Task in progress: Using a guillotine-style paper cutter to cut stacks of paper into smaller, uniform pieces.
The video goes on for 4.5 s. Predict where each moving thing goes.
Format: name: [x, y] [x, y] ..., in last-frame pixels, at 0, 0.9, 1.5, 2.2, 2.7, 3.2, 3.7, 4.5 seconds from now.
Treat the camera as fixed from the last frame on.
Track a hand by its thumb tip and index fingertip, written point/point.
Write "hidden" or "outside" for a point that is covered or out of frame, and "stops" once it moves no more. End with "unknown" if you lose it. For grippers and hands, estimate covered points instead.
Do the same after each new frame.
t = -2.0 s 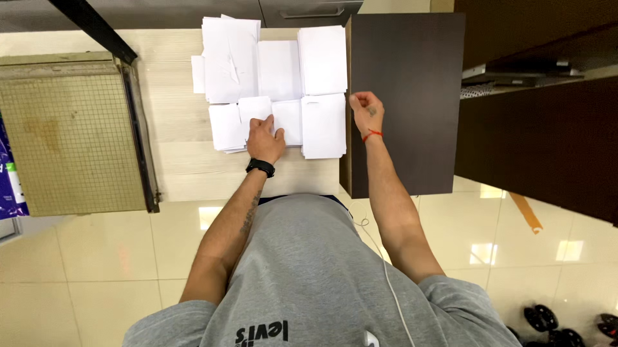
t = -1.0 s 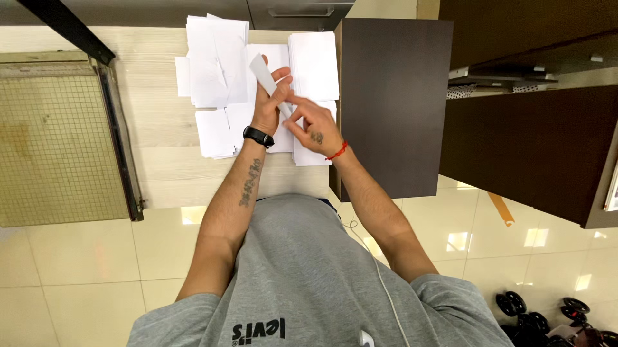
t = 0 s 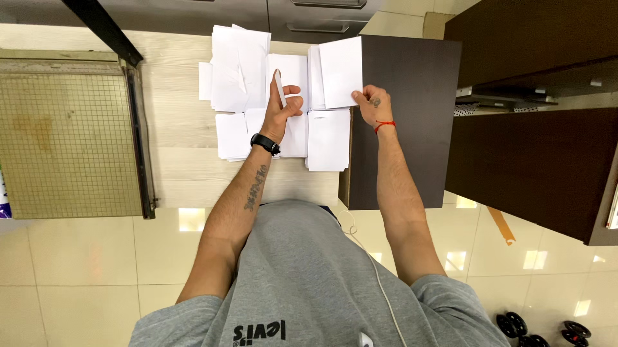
bundle of white paper sheets: [280, 90] [307, 99] [295, 96] [280, 103] [282, 103] [304, 112] [294, 166] [267, 170]
left hand: [300, 96]/[277, 70] [313, 98]/[319, 75] [306, 98]/[315, 87] [274, 92]/[296, 87] [279, 93]/[301, 89] [302, 104]/[329, 102] [296, 184]/[318, 145] [250, 169]/[253, 163]
right hand: [354, 93]/[356, 99] [320, 118]/[324, 129] [325, 107]/[318, 122] [343, 93]/[348, 100] [356, 82]/[353, 88] [315, 131]/[317, 144] [307, 162]/[307, 151] [285, 171]/[283, 164]

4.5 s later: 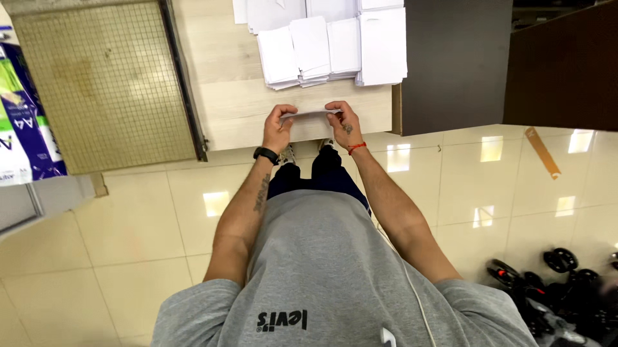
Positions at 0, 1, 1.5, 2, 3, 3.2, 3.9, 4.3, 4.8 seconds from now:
bundle of white paper sheets: [311, 114] [299, 126] [213, 126] [180, 112] [202, 59] [199, 55] [196, 53] [194, 48] [199, 38]
left hand: [292, 116]/[296, 107] [282, 125]/[282, 117] [201, 133]/[191, 127] [165, 115]/[149, 111] [176, 66]/[159, 49] [178, 64]/[161, 46] [182, 67]/[171, 41] [178, 63]/[173, 31] [182, 47]/[181, 22]
right hand: [329, 113]/[327, 105] [315, 123]/[315, 119] [290, 124]/[288, 125] [219, 100]/[223, 99] [208, 47]/[217, 49] [196, 40]/[207, 41] [192, 38]/[202, 37] [219, 61]/[225, 64] [253, 132]/[258, 131]

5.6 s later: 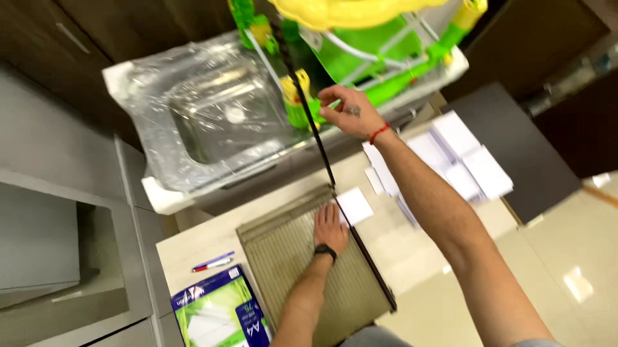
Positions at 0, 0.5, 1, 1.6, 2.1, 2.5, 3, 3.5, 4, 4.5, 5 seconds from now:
bundle of white paper sheets: [351, 208] [347, 207] [350, 212] [353, 212] [337, 221] [334, 224] [333, 220] [340, 211] [339, 211] [351, 216] [394, 249]
black paper cutter blade arm: [306, 108] [303, 108] [371, 256] [370, 258] [356, 249] [352, 250] [376, 256] [321, 113] [330, 142] stops
left hand: [347, 221]/[337, 203] [347, 219]/[335, 199] [345, 229]/[334, 209] [346, 229]/[336, 209] [344, 228]/[333, 208] [340, 230]/[330, 211] [343, 228]/[331, 207] [343, 214]/[334, 199] [336, 216]/[331, 203] [345, 220]/[344, 208] [359, 219]/[353, 199]
right hand: [319, 112]/[318, 98] [271, 78]/[288, 33] [393, 308]/[403, 295] outside/[426, 335] [400, 320]/[408, 332] [391, 337]/[402, 329] [399, 320]/[412, 298] [310, 99]/[310, 60] [315, 91]/[306, 53] [354, 213]/[356, 212] [401, 246]/[402, 248]

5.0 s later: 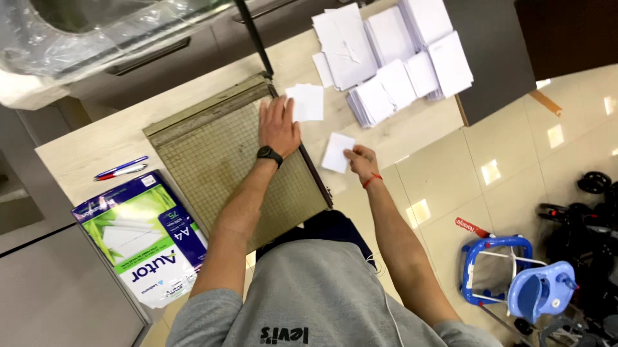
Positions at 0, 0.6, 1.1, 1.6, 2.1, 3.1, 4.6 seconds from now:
bundle of white paper sheets: [337, 152] [377, 170] [398, 176] [397, 166] [395, 157] [398, 157] [414, 79]
small cut white paper pieces: [306, 102] [329, 152] [338, 171] [361, 164] hidden hidden hidden
left hand: [299, 121]/[292, 97] [347, 182]/[323, 149] [337, 174]/[334, 163] [369, 164]/[370, 161] [355, 157]/[357, 151] [365, 160]/[363, 150] [328, 132]/[316, 127]
right hand: [344, 150]/[345, 151] [372, 165]/[372, 166] [381, 164]/[382, 164] [373, 152]/[371, 148] [378, 150]/[376, 147] [377, 152]/[375, 146] [422, 139]/[419, 139]

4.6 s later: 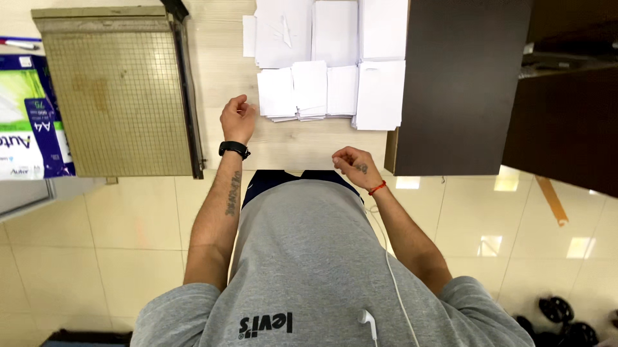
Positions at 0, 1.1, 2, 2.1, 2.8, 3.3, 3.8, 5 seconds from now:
bundle of white paper sheets: [383, 29] [369, 30] [378, 28] [375, 22] [305, 84] [297, 86] [315, 80] [328, 86]
left hand: [254, 107]/[246, 96] [297, 119]/[299, 109] [302, 107]/[303, 97] [307, 101]/[302, 88] [326, 91]/[293, 54] [321, 96]/[284, 56] [337, 104]/[289, 47] [343, 113]/[310, 50]
right hand: [335, 160]/[333, 158] [375, 55]/[389, 55] [396, 45]/[399, 53] [393, 40]/[399, 48] [371, 57]/[370, 55] [389, 45]/[397, 51] [386, 44]/[396, 48] [398, 34]/[405, 45]

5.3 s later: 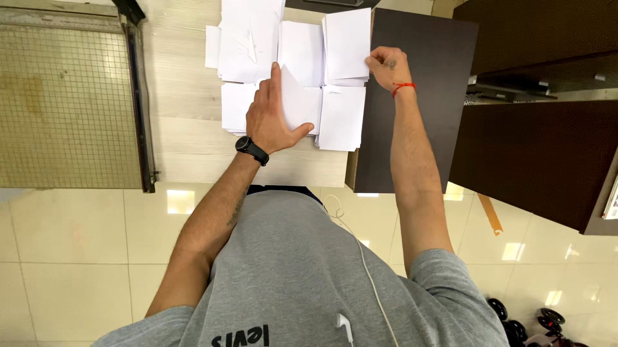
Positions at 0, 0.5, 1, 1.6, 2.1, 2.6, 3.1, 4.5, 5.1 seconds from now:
bundle of white paper sheets: [298, 101] [292, 95] [294, 101] [279, 103] [267, 104] [273, 103] [289, 106] [101, 149] [120, 129]
left hand: [311, 126]/[274, 64] [304, 95]/[281, 62] [295, 105]/[299, 77] [288, 107]/[287, 84] [276, 107]/[280, 91] [279, 103]/[287, 87] [295, 109]/[308, 99] [84, 148]/[83, 142] [100, 133]/[91, 120]
right hand: [368, 58]/[369, 67] [311, 115]/[315, 118] [296, 118]/[296, 126] [363, 69]/[369, 70] [365, 72]/[369, 79] [371, 64]/[370, 67] [302, 126]/[305, 132] [125, 145]/[114, 140] [188, 123]/[194, 118]

